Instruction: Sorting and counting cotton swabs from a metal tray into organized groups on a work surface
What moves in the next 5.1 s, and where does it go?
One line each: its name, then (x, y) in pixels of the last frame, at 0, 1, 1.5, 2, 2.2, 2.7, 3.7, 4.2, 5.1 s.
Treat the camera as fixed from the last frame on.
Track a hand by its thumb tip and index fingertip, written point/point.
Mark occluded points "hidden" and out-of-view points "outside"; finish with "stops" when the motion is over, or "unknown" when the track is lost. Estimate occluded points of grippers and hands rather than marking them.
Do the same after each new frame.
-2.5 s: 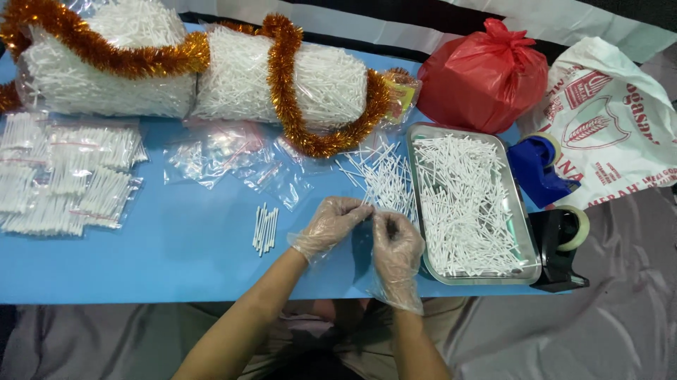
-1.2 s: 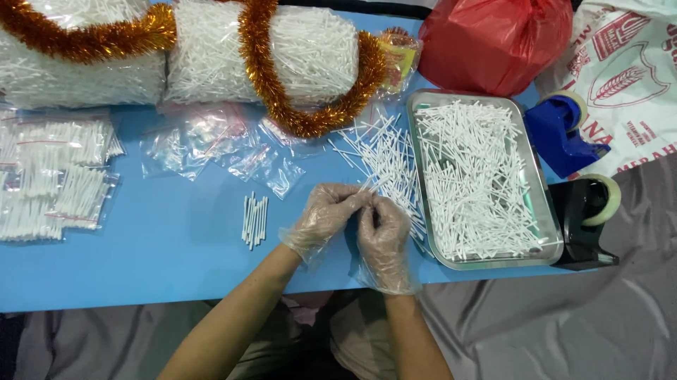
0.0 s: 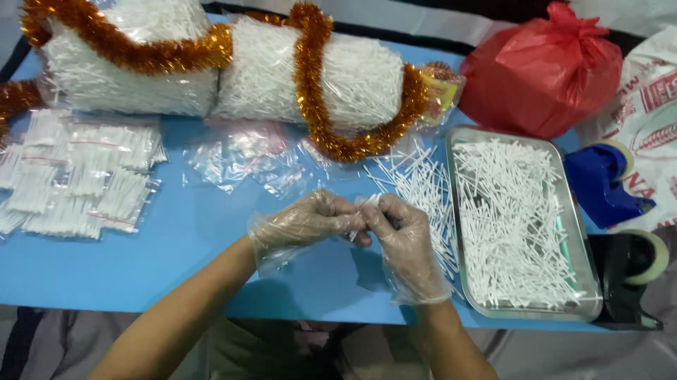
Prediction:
small bunch of white cotton swabs: (362, 214) (325, 156) (313, 150) (341, 180) (346, 180) (338, 173) (336, 173) (340, 188) (289, 237)
left hand: (376, 225)/(378, 233) (328, 165)/(337, 183) (317, 155)/(328, 170) (340, 183)/(352, 192) (348, 188)/(357, 198) (344, 181)/(351, 191) (339, 174)/(347, 181) (334, 192)/(340, 195) (270, 253)/(262, 243)
right hand: (364, 206)/(366, 230) (375, 183)/(380, 186) (359, 181)/(360, 183) (344, 190)/(349, 189) (343, 188)/(349, 188) (363, 181)/(369, 183) (329, 191)/(332, 204) (337, 192)/(338, 184) (281, 234)/(303, 251)

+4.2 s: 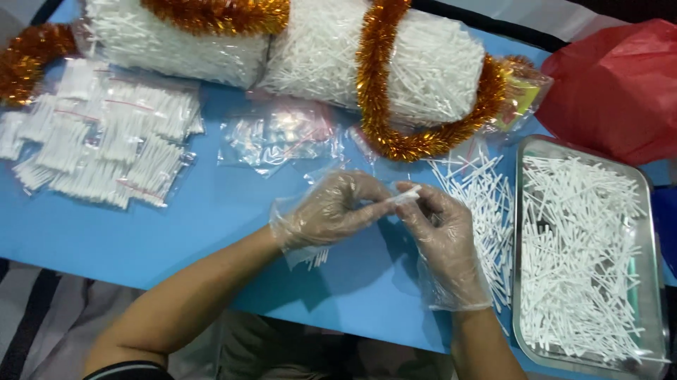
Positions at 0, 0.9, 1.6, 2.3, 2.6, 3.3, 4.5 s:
small bunch of white cotton swabs: (400, 198) (328, 240) hidden hidden hidden hidden hidden
left hand: (395, 205)/(401, 208) (308, 257)/(299, 243) (324, 276)/(308, 246) (316, 260)/(320, 233) (317, 254)/(315, 231) (315, 254)/(316, 237) (398, 179)/(394, 193)
right hand: (394, 201)/(395, 192) (321, 236)/(341, 257) (415, 281)/(420, 261) (354, 265)/(365, 240) (462, 252)/(478, 240) (495, 218)/(492, 227) (395, 197)/(390, 211)

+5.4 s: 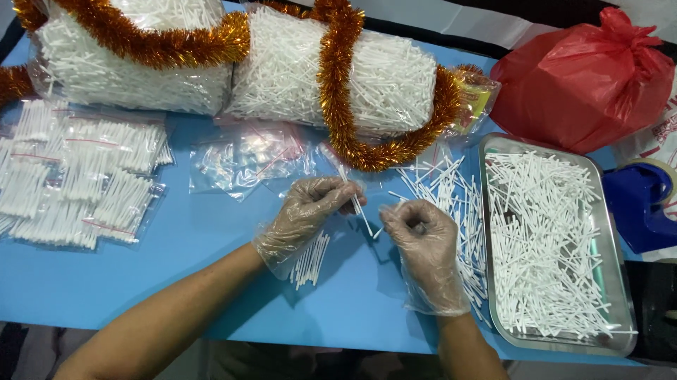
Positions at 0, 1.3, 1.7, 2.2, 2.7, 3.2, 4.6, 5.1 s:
small bunch of white cotton swabs: (352, 195) (362, 204) (359, 204) (348, 187) (365, 213) (372, 216) (352, 192) (353, 193)
left hand: (356, 183)/(361, 195) (371, 201)/(372, 211) (369, 201)/(368, 204) (344, 169)/(345, 179) (375, 211)/(378, 217) (377, 222)/(383, 229) (356, 196)/(362, 210) (361, 199)/(366, 211)
right hand: (381, 212)/(391, 220) (365, 216)/(368, 218) (364, 220)/(366, 222) (378, 209)/(386, 209) (383, 209)/(388, 214) (373, 213)/(374, 214) (434, 207)/(435, 207) (449, 197)/(444, 202)

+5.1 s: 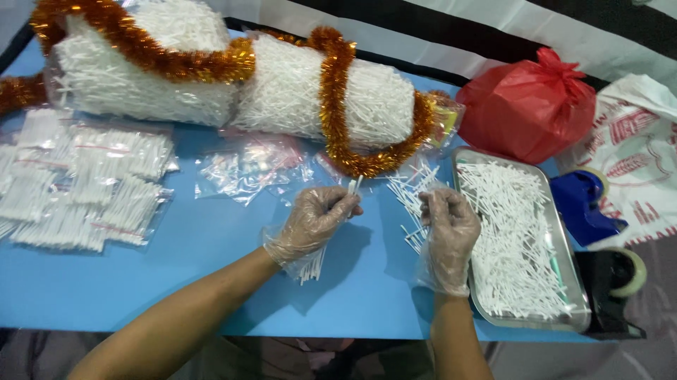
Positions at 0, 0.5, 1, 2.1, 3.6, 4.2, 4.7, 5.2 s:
small bunch of white cotton swabs: (352, 191) (351, 189) (358, 198) (375, 215) (331, 251) hidden hidden hidden
single white cotton swab: hidden (368, 199) (376, 212) hidden hidden hidden hidden hidden
small clear zip bag: hidden hidden hidden hidden (335, 200) (335, 200) (337, 190) (340, 180)
left hand: (360, 195)/(363, 207) (355, 189)/(362, 197) (361, 196)/(365, 207) (378, 220)/(381, 232) (332, 282)/(316, 258) (325, 237)/(315, 213) (368, 208)/(378, 183) (316, 146)/(339, 140)
right hand: (432, 192)/(429, 197) (386, 202)/(388, 207) (389, 211)/(388, 215) (364, 210)/(363, 221) (341, 250)/(329, 247) (339, 213)/(353, 211) (369, 207)/(371, 204) (367, 183)/(356, 189)

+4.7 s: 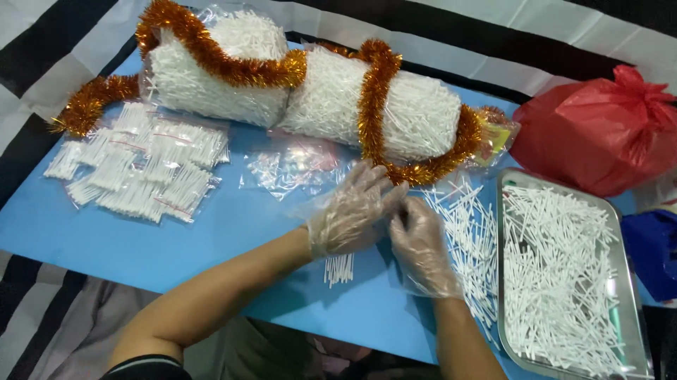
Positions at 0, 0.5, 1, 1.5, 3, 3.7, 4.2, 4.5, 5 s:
small clear zip bag: (357, 195) (361, 186) (363, 184) (370, 203) (366, 198) (361, 195) (363, 192) stops
left hand: (387, 217)/(399, 194) (341, 150)/(366, 147) (347, 163)/(349, 128) (377, 238)/(386, 171) (379, 228)/(380, 175) (374, 227)/(379, 175) (373, 230)/(372, 176) (376, 225)/(370, 176) (379, 224)/(376, 173)
right hand: (389, 216)/(391, 214) (388, 193)/(378, 197) (372, 184)/(371, 198) (376, 191)/(375, 199) (378, 191)/(376, 199) (365, 197)/(367, 207) (373, 194)/(374, 204) (373, 194)/(374, 205) (385, 188)/(380, 206)

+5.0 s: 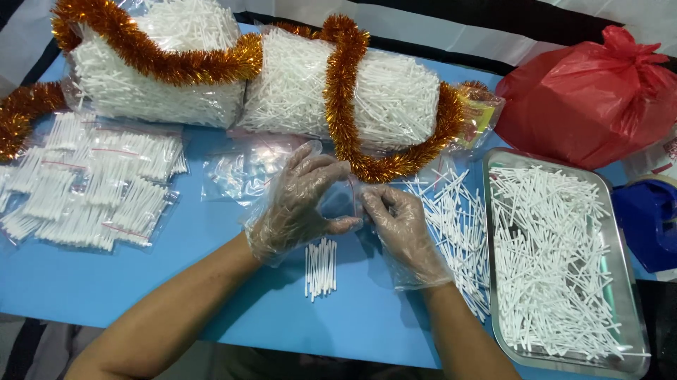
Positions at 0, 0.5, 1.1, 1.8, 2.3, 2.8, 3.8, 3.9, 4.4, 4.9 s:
small clear zip bag: (342, 197) (343, 201) (339, 201) (344, 188) (346, 179) (345, 175) (345, 194) stops
left hand: (360, 226)/(352, 172) (357, 228)/(352, 174) (357, 229)/(354, 179) (361, 224)/(345, 175) (350, 205)/(352, 199) (339, 193)/(335, 199) (338, 205)/(331, 208) (338, 208)/(330, 209) (339, 205)/(329, 209) (338, 194)/(332, 195)
right hand: (362, 189)/(358, 210) (357, 191)/(356, 210) (350, 197)/(346, 201) (358, 190)/(356, 204) (350, 191)/(349, 204) (360, 199)/(358, 206) (354, 201)/(354, 204) (358, 203)/(355, 207) (350, 217)/(351, 217) (351, 206)/(353, 212)

